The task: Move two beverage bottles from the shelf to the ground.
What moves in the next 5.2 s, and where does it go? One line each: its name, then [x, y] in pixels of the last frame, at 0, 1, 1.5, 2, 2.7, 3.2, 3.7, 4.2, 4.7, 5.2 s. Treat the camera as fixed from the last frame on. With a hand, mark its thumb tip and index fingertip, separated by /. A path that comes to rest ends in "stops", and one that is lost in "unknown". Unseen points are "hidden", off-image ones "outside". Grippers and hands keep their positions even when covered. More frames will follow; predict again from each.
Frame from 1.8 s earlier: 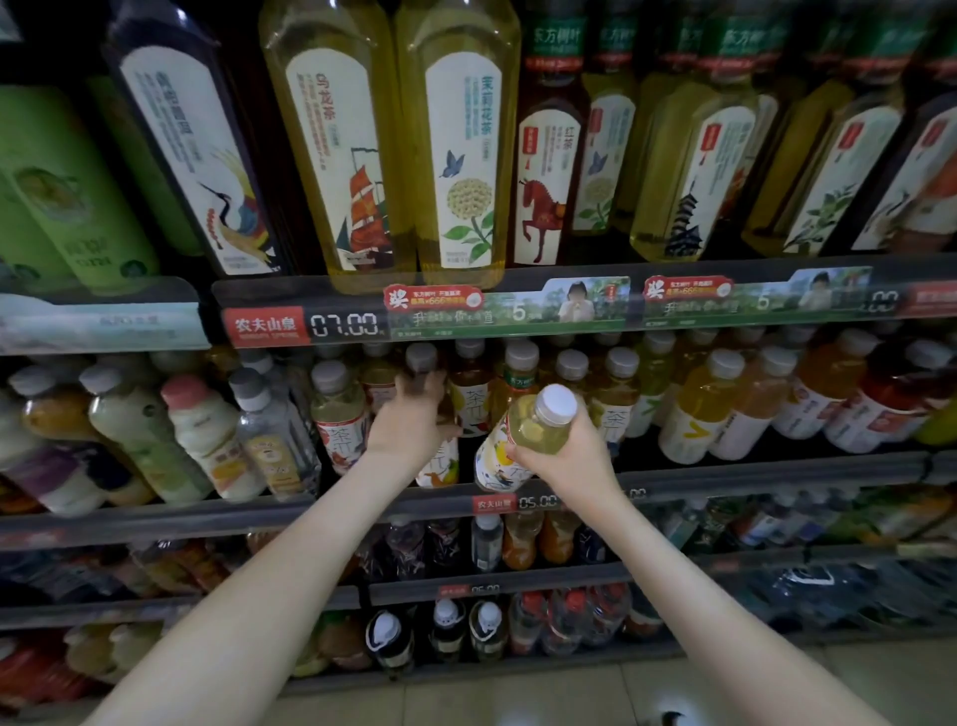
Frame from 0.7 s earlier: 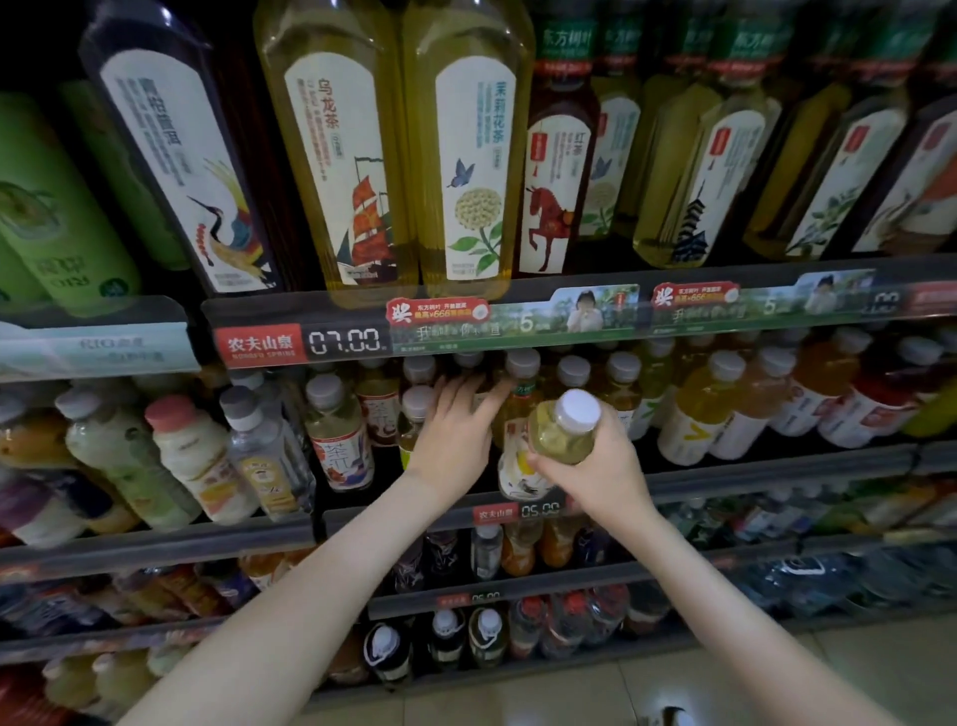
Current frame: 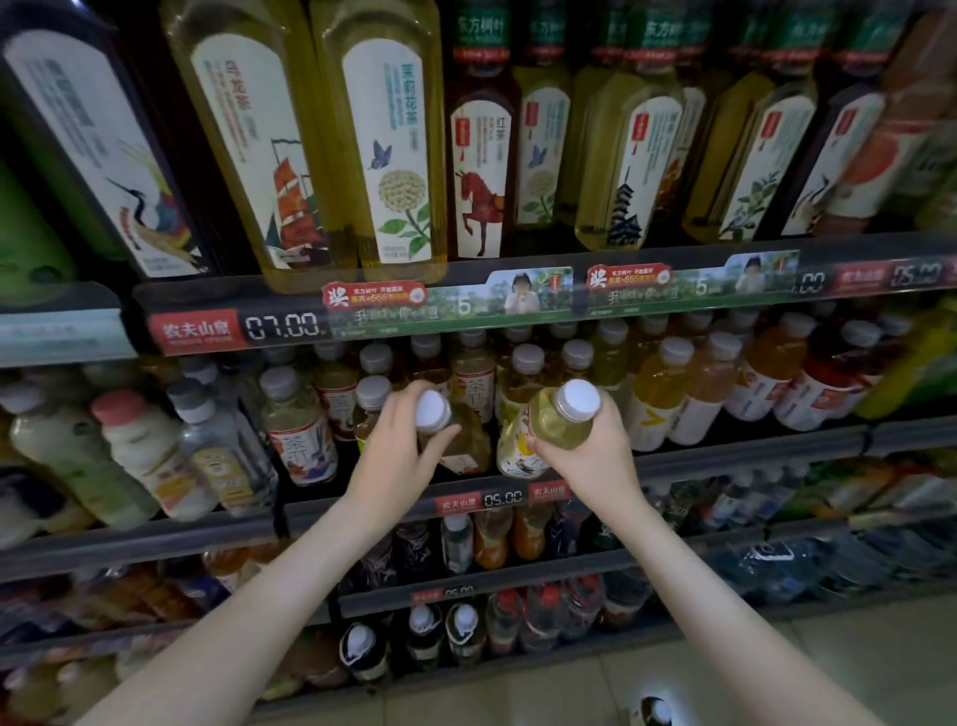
pale tea bottle with white illustrated label: [546, 430] [480, 408] stops
small oolong tea bottle with red ship label: [456, 436] [375, 419] [605, 225] [672, 154] [863, 139] [723, 125] [725, 114] hidden hidden hidden
left hand: [455, 426]/[429, 387] [405, 365]/[379, 293] [561, 76]/[559, 22] [691, 253]/[630, 115] [797, 203]/[792, 51] [674, 163]/[638, 53] [681, 243]/[672, 147] [724, 602]/[707, 554] outside/[637, 723] outside/[611, 717]
right hand: [526, 437]/[566, 388] [418, 438]/[423, 362] [567, 247]/[603, 172] [684, 99]/[683, 71] [786, 188]/[946, 78] [683, 165]/[783, 49] [695, 231]/[763, 124] [783, 612]/[777, 579] outside/[701, 693] [649, 708]/[651, 695]

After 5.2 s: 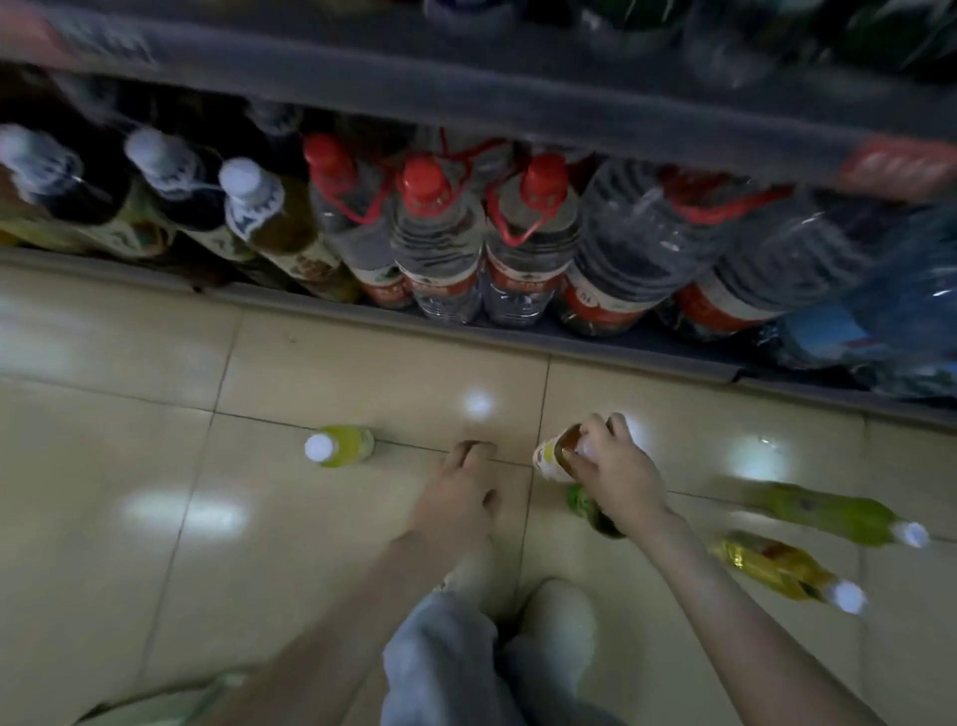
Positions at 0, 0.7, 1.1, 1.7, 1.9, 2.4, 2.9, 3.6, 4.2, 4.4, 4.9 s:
green tea bottle with green cap: [594, 510] [594, 510] [594, 510] [594, 510] [594, 510] [594, 510] [594, 510] [594, 510] [594, 510] [598, 506] outside

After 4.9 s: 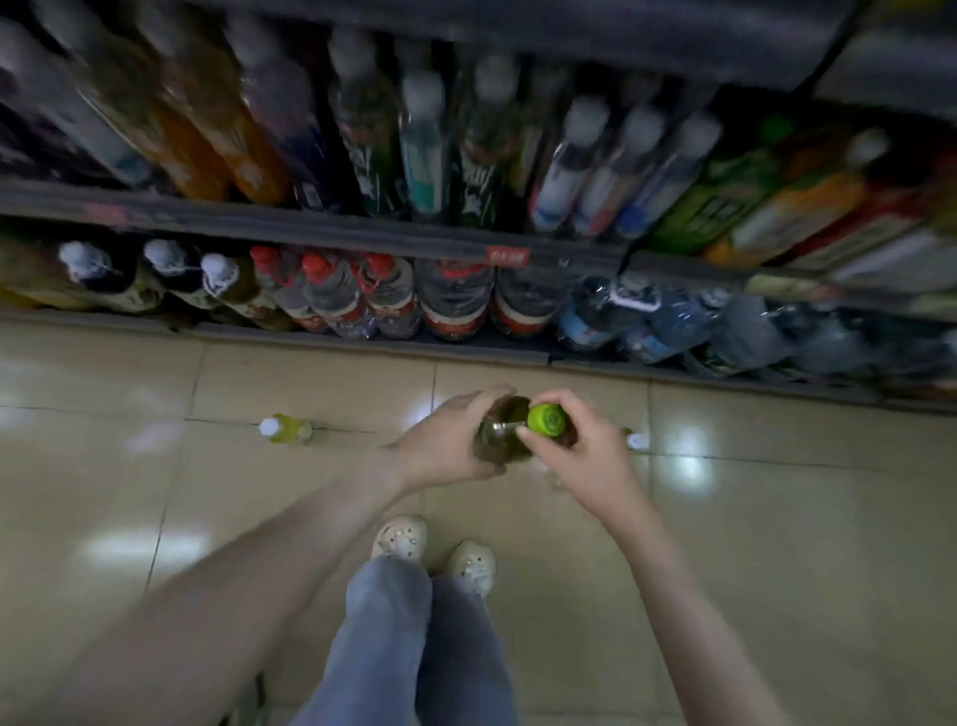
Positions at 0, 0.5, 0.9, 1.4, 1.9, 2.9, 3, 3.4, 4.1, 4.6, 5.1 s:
green tea bottle with green cap: [519, 428] [871, 343] hidden hidden hidden hidden hidden hidden hidden hidden hidden
small jasmine tea bottle with flower label: [589, 480] [589, 480] [589, 480] [589, 480] [589, 480] [589, 480] [589, 480] [589, 480] [589, 480] [603, 484] [839, 392]

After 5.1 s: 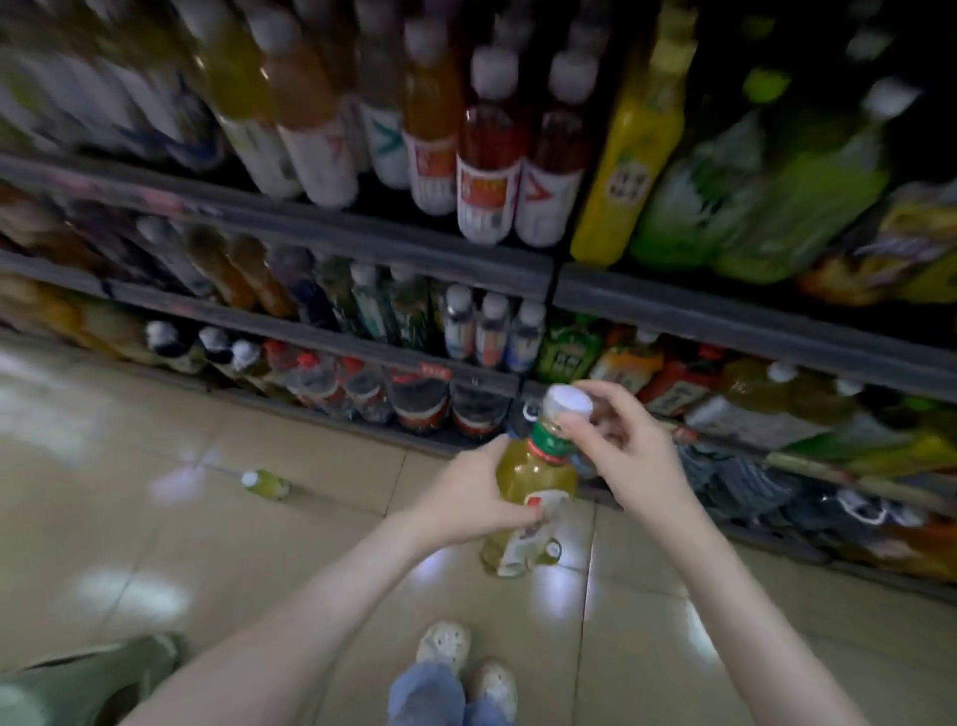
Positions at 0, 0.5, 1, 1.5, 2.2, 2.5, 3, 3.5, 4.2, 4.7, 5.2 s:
small jasmine tea bottle with flower label: [534, 486] [266, 334] outside outside outside outside outside stops
lime vitamin water bottle with white label: [266, 484] [266, 484] [266, 484] [266, 484] [266, 484] [266, 484] [266, 484] [266, 484] [234, 462] [102, 327] [147, 287]
left hand: [553, 513]/[530, 464] [250, 261]/[287, 278] outside outside outside outside outside [134, 452]/[140, 440] [200, 485]/[195, 452] outside/[19, 322] outside/[43, 258]
right hand: [554, 422]/[563, 395] [198, 286]/[181, 174] outside outside outside outside outside/[0, 157] [211, 455]/[219, 439] [190, 446]/[184, 436] outside/[21, 251] outside/[36, 160]

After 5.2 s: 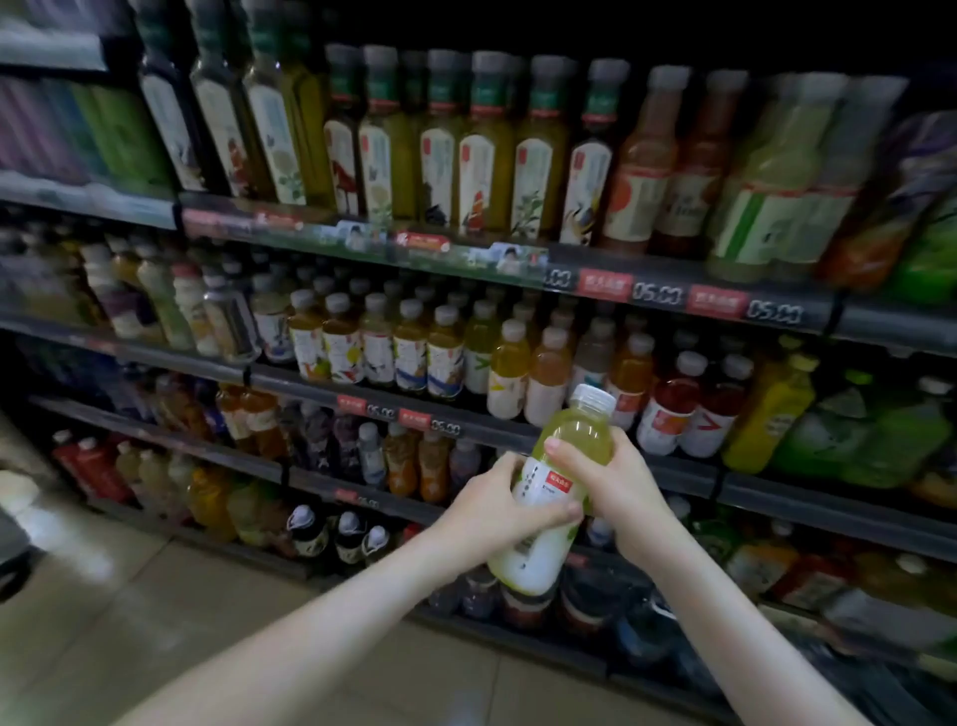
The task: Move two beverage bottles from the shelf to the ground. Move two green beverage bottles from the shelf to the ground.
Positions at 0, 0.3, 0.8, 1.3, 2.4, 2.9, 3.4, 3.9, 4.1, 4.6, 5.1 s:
lime vitamin water bottle with white label: [553, 491] [646, 443] [563, 404] [476, 390] [472, 361] [474, 360] [475, 370] [472, 357] stops
left hand: [584, 506]/[549, 477] [687, 457]/[657, 439] [562, 448]/[552, 405] [468, 412]/[481, 393] [485, 355]/[466, 336] [488, 351]/[468, 330] [459, 392]/[479, 337] [544, 520]/[554, 494] [580, 574]/[590, 544] [687, 716]/[678, 688] outside
right hand: [541, 441]/[564, 429] [668, 394]/[661, 378] [542, 408]/[577, 371] [465, 394]/[490, 352] [506, 392]/[514, 327] [511, 396]/[518, 330] [516, 394]/[523, 329] [557, 539]/[571, 504] [621, 622]/[633, 587] outside outside

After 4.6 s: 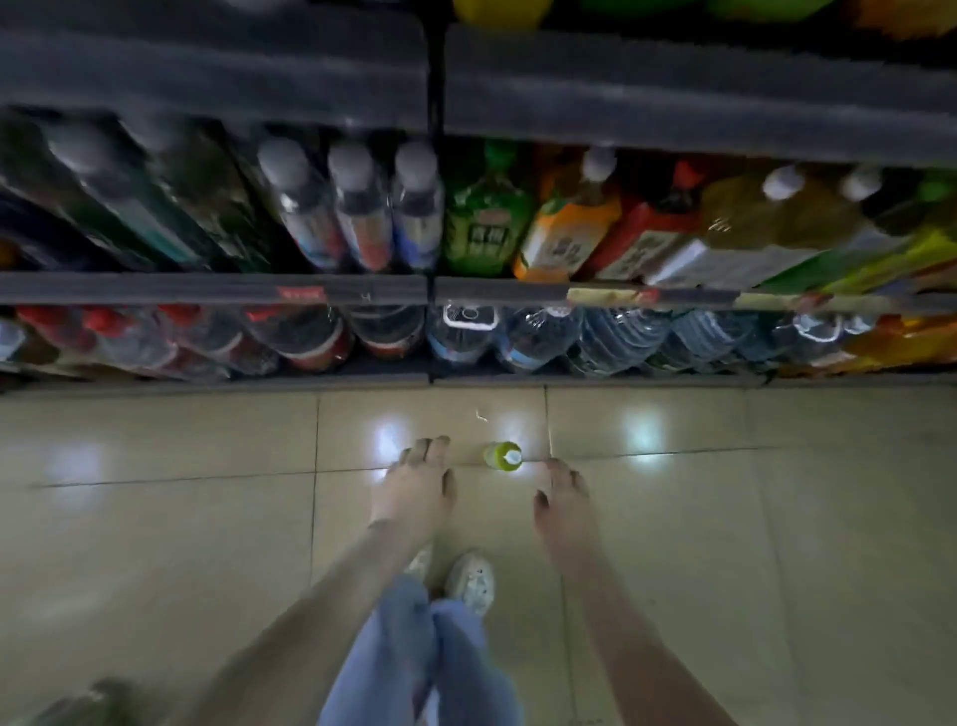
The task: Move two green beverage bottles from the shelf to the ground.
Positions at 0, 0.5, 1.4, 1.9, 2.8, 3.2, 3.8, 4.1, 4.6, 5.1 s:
left hand: [447, 468]/[444, 433] [470, 462]/[473, 439] unknown
right hand: [544, 499]/[550, 465] [507, 461]/[499, 454] unknown

